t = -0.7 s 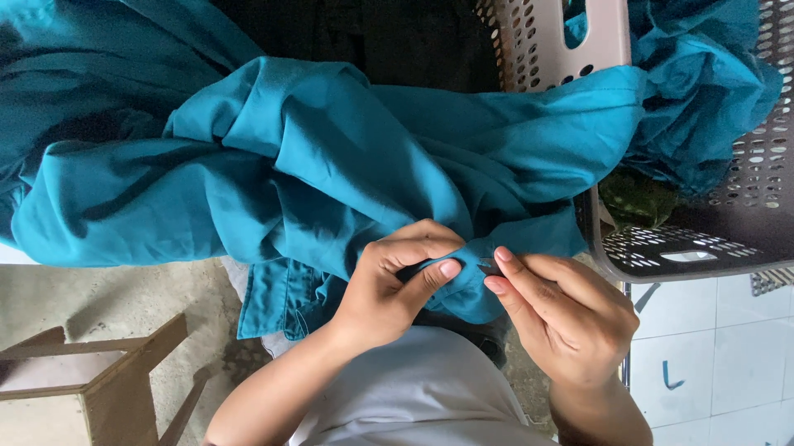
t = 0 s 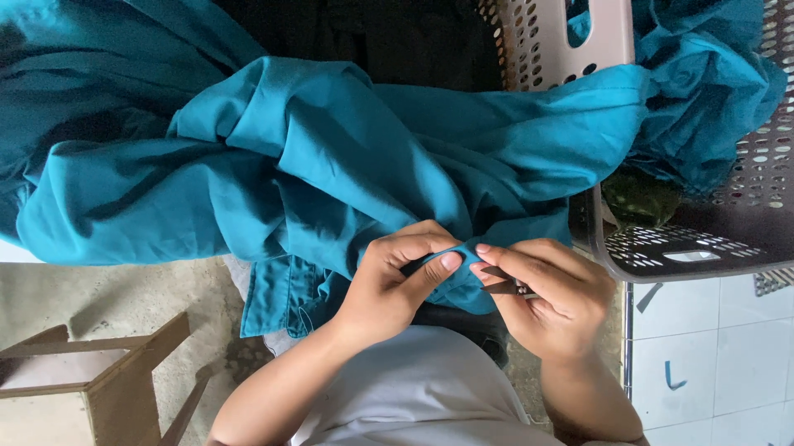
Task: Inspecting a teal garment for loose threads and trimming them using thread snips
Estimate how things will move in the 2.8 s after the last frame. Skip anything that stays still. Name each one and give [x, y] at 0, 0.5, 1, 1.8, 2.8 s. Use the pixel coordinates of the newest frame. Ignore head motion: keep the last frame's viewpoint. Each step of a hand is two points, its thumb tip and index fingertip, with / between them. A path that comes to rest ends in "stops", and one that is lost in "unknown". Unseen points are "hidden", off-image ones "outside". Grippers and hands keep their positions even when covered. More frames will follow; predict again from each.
teal garment: [344, 173] [343, 173] [344, 174] [344, 173] [331, 188]
dark metal thread snips: [511, 286] [512, 279] [506, 278] [578, 234] [484, 284]
left hand: [459, 254]/[475, 265] [459, 252]/[473, 259] [456, 249]/[470, 260] [444, 272]/[426, 252] [375, 213]/[359, 222]
right hand: [480, 256]/[484, 256] [493, 246]/[492, 250] [488, 241]/[483, 252] [548, 210]/[532, 218] [455, 260]/[466, 251]

